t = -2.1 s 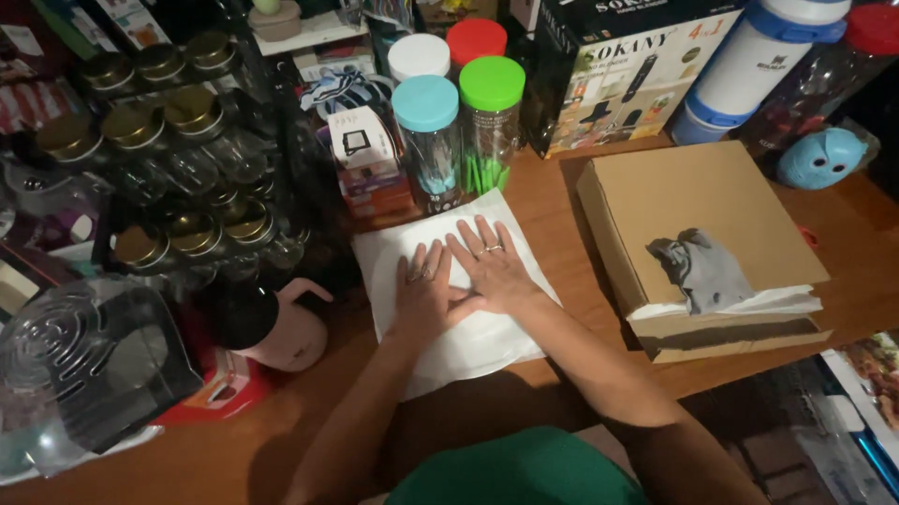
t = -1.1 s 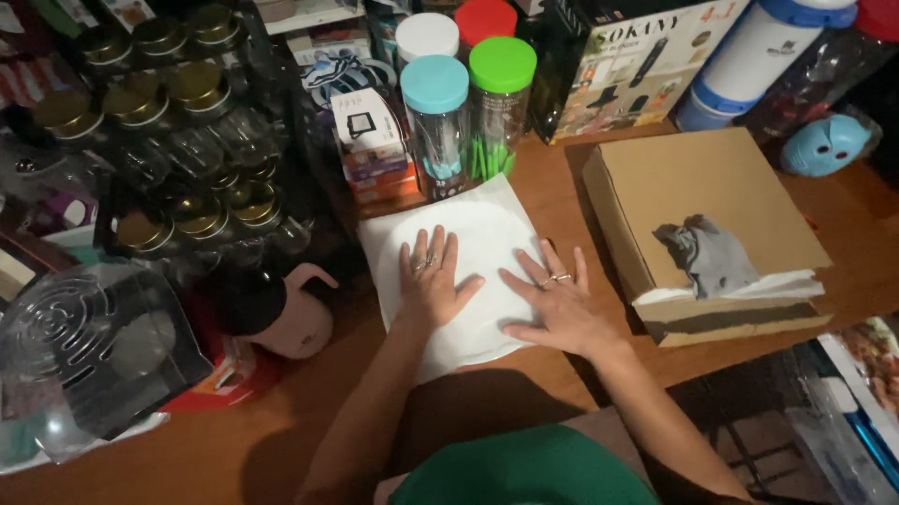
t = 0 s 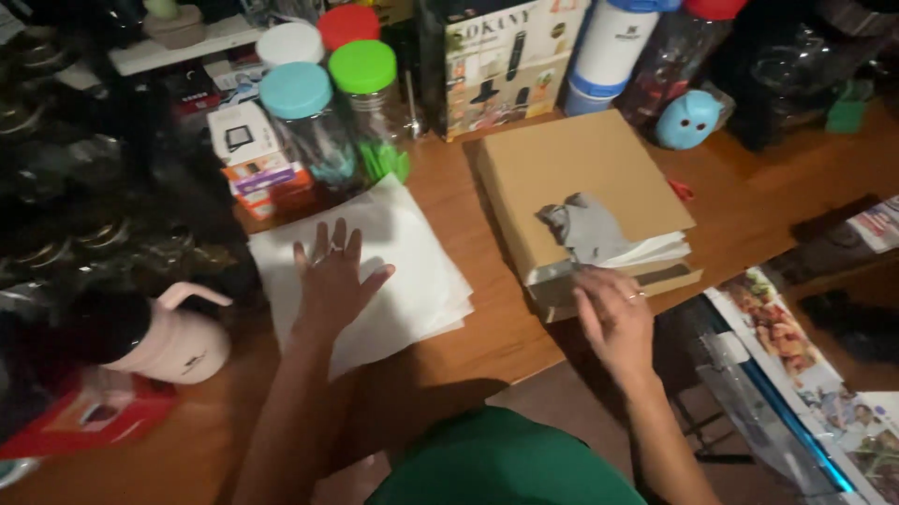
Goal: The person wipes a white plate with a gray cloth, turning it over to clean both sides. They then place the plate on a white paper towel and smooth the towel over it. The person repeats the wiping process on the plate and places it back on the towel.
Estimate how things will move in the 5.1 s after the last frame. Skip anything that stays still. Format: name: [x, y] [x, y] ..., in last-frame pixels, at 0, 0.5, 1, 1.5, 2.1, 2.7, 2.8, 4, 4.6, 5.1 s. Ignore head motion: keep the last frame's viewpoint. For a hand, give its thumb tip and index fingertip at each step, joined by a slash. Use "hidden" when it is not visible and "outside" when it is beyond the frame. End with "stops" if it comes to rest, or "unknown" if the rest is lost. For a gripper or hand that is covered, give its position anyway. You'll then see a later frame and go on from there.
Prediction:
white ceramic plate: hidden hidden hidden hidden hidden hidden hidden [654, 266] [624, 379] [449, 269]
left hand: [393, 269]/[356, 232] [586, 286]/[578, 228] [566, 270]/[576, 227] [553, 227]/[573, 215] [553, 224]/[577, 211] [561, 229]/[588, 213] [558, 231]/[586, 211] [553, 247]/[561, 226] [470, 275]/[477, 271] [342, 279]/[362, 275]
right hand: [573, 294]/[574, 279] [648, 255]/[647, 239] [647, 233]/[632, 233] [631, 247]/[628, 236] [601, 247]/[599, 243] [592, 253]/[592, 251] [587, 254]/[587, 252] [672, 326]/[656, 311] [735, 453]/[720, 437] [551, 310]/[523, 287]

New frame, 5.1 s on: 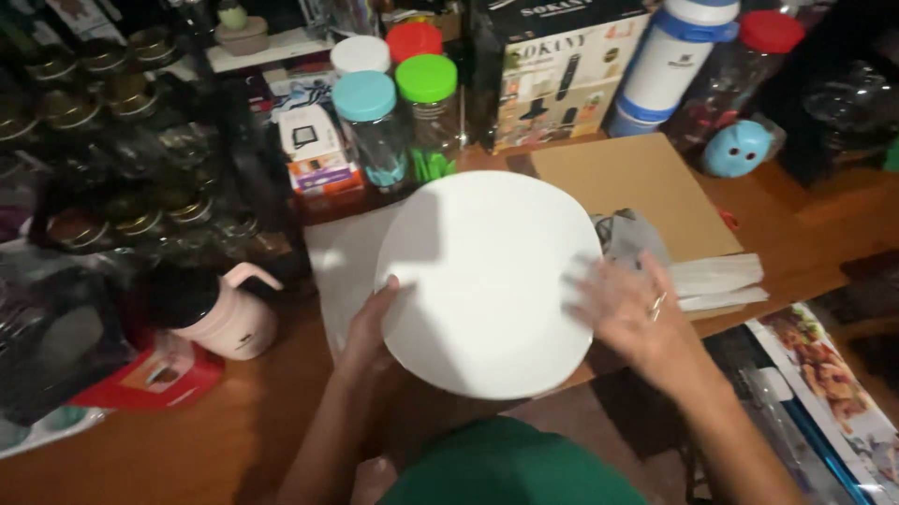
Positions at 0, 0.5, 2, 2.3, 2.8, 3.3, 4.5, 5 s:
white ceramic plate: [489, 283] [437, 262] [438, 267] [439, 259] [435, 262] [406, 253] [420, 258] [399, 251]
gray cloth: [629, 238] [600, 231] [394, 208] [360, 295] [372, 205] [420, 249] [429, 206] [405, 278]
left hand: [389, 284]/[404, 284] [348, 271]/[349, 275] [357, 293]/[370, 267] [348, 300]/[359, 279] [343, 297]/[348, 277] [310, 292]/[319, 278] [330, 299]/[340, 285] [300, 291]/[315, 276]
right hand: [591, 326]/[566, 301] [588, 250]/[594, 232] [398, 234]/[387, 218] [361, 321]/[359, 305] [368, 245]/[351, 213] [422, 277]/[407, 258] [419, 229]/[414, 205] [405, 307]/[393, 292]

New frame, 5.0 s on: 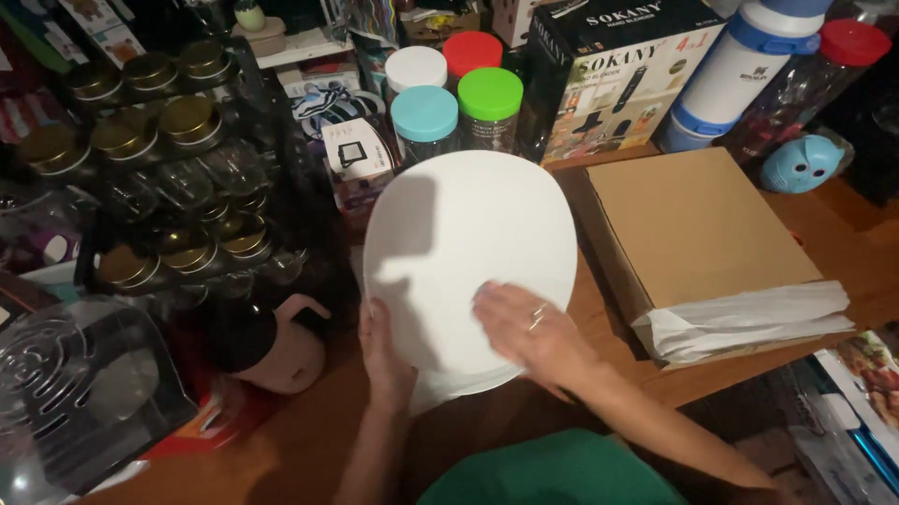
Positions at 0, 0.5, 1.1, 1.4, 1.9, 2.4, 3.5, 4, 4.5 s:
white ceramic plate: [471, 262] [473, 259] [519, 248] [478, 293] [492, 258] [526, 301] [475, 266] [407, 272] [441, 288]
gray cloth: [492, 299] [597, 285] [631, 290] [572, 362] [486, 336] [452, 267] [474, 350] [601, 278] [598, 300]
left hand: [369, 301]/[379, 282] [362, 299]/[382, 285] [471, 310]/[406, 262] [482, 393]/[453, 277] [437, 315]/[436, 292] [451, 329]/[453, 302] [403, 306]/[406, 281] [320, 324]/[334, 300] [343, 324]/[353, 312]
right hand: [489, 330]/[477, 313] [610, 241]/[593, 227] [594, 265]/[604, 265] [548, 365]/[552, 338] [467, 366]/[472, 347] [451, 297]/[451, 282] [470, 370]/[466, 372] [567, 282]/[566, 264] [528, 301]/[523, 285]

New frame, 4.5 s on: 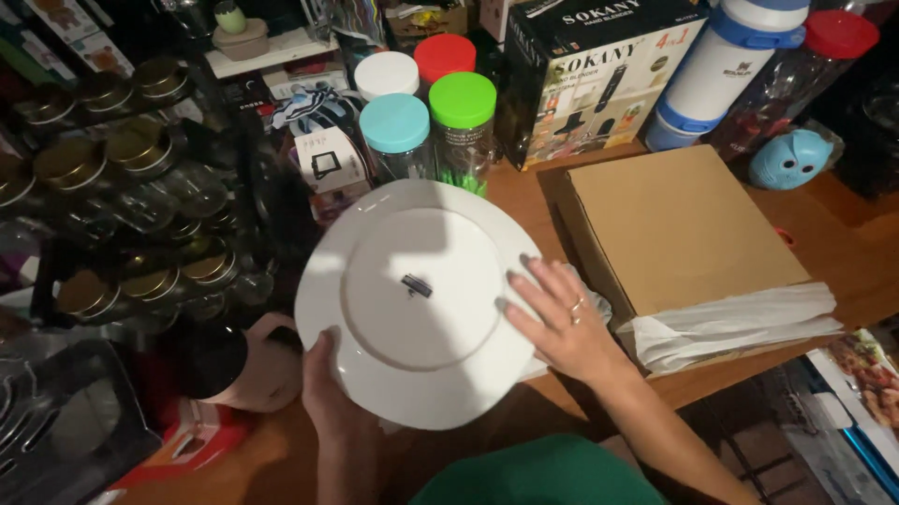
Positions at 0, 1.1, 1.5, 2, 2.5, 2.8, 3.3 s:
white ceramic plate: [420, 302] [436, 301] [436, 319] [441, 323] stops
left hand: [319, 343]/[332, 328] [351, 325]/[333, 318] [354, 346]/[343, 337] [362, 346]/[353, 337] [375, 351]/[342, 322] [400, 349]/[359, 315] [392, 347]/[358, 312]
right hand: [508, 312]/[500, 299] [516, 264]/[520, 266] [504, 281]/[517, 264] [511, 284]/[524, 263] [502, 284]/[512, 257] [478, 298]/[483, 260] [427, 329]/[430, 266]

